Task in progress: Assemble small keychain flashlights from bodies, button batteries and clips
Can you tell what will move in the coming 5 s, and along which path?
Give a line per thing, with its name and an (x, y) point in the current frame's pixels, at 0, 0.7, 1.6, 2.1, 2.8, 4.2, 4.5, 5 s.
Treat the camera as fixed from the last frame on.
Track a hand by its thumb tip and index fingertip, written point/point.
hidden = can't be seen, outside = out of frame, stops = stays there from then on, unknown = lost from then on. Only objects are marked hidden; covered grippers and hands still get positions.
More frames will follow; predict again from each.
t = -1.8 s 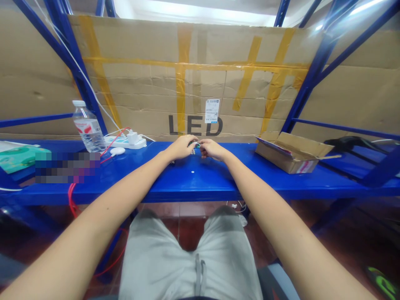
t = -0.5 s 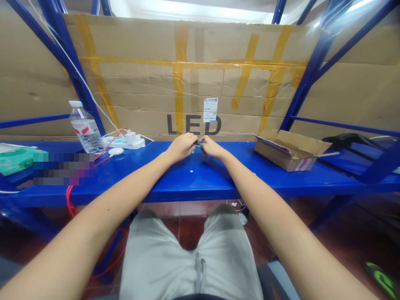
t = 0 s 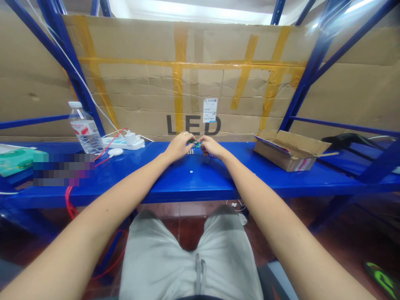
left hand: (193, 143)/(196, 142) (193, 143)/(194, 138) (171, 119)/(192, 126) (172, 119)/(192, 127) (171, 119)/(190, 127) (172, 119)/(190, 127) (172, 118)/(191, 128) (191, 144)/(191, 143)

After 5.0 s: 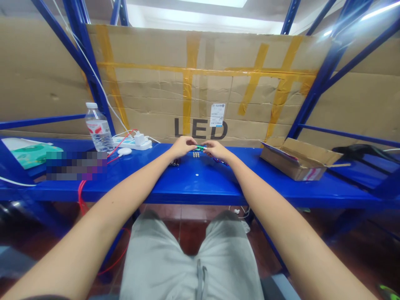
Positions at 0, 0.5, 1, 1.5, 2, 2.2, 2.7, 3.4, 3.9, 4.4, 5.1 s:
purple flashlight body: hidden hidden hidden (178, 162) (178, 162) (178, 162) (184, 160) (189, 166) (201, 148) (207, 140) (211, 144)
left hand: (198, 147)/(197, 147) (194, 145)/(193, 144) (189, 146)/(191, 146) (179, 159)/(184, 154) (176, 168)/(184, 159) (179, 167)/(186, 158) (185, 169)/(189, 160) (183, 168)/(187, 165) (201, 147)/(199, 146) (192, 157)/(198, 158) (196, 158)/(200, 160)
right hand: (204, 152)/(200, 147) (204, 147)/(204, 146) (210, 150)/(204, 149) (214, 148)/(208, 149) (213, 150)/(207, 150) (213, 150)/(207, 150) (212, 151)/(206, 151) (212, 150)/(206, 151) (200, 150)/(203, 153) (210, 142)/(207, 145) (207, 150)/(209, 145)

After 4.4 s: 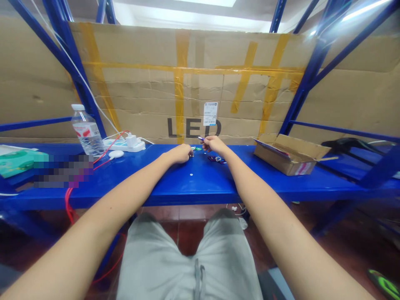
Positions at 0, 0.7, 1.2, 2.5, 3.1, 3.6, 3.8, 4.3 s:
purple flashlight body: (201, 139) (205, 143) (200, 149) (202, 148) stops
left hand: (186, 157)/(193, 158) (190, 158)/(195, 160) (192, 155)/(192, 155) (193, 160)/(195, 161) (200, 149)/(201, 148) stops
right hand: (204, 141)/(201, 144) (202, 149)/(203, 144) (201, 156)/(200, 150) (201, 154)/(200, 148) stops

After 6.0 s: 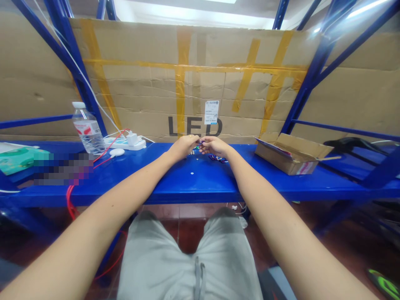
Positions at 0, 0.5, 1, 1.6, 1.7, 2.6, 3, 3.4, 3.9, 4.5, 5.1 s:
purple flashlight body: (201, 142) (201, 141) (201, 142) (202, 144) (203, 146) (198, 146) (188, 140) (181, 135) (193, 142) (195, 144) (197, 143)
left hand: (197, 143)/(199, 144) (198, 142)/(199, 144) (200, 144)/(201, 142) (197, 159)/(199, 161) (197, 160)/(199, 161) (198, 150)/(198, 147) (188, 135)/(187, 135) (182, 130)/(182, 128) (194, 145)/(195, 143) stops
right hand: (201, 145)/(199, 142) (201, 145)/(200, 141) (200, 147)/(200, 142) (200, 151)/(202, 146) (201, 153)/(202, 149) (198, 157)/(198, 154) (190, 152)/(191, 151) (188, 157)/(185, 157) (196, 142)/(195, 141) (196, 145)/(197, 144) (197, 146)/(201, 149)

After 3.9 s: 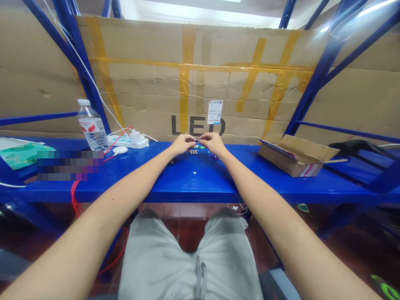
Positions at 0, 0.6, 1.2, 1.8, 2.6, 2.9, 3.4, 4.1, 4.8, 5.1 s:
purple flashlight body: (196, 141) (197, 143) (200, 143) (200, 146) (201, 144) (202, 144) (203, 142) (203, 145) (203, 144) (201, 140)
left hand: (197, 144)/(198, 142) (199, 144)/(198, 143) (200, 144)/(200, 143) (201, 148)/(199, 147) (200, 144)/(199, 145) (201, 143)/(200, 145) (201, 142)/(203, 143) (201, 144)/(201, 145) (204, 145)/(203, 147) (200, 137)/(199, 137)
right hand: (199, 141)/(197, 140) (199, 144)/(200, 144) (200, 146)/(204, 148) (201, 148)/(205, 150) (201, 146)/(205, 148) (203, 146)/(206, 147) (205, 146)/(210, 144) (204, 146)/(207, 147) (207, 146)/(210, 144) (205, 142)/(209, 143)

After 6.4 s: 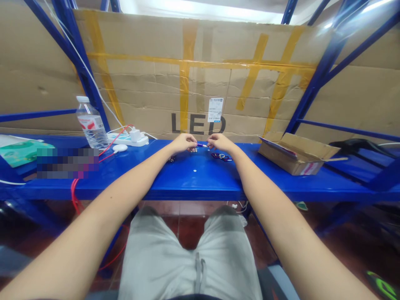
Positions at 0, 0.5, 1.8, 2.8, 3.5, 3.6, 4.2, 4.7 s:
purple flashlight body: (199, 145) (197, 144) (193, 140) (187, 147) (191, 147) stops
left hand: (200, 146)/(197, 145) (199, 146)/(196, 144) (190, 137)/(191, 135) (186, 146)/(190, 146) (190, 145)/(194, 146) stops
right hand: (207, 144)/(208, 144) (212, 157)/(210, 153) (201, 149)/(203, 147) (201, 151)/(194, 153) (202, 153)/(196, 154) stops

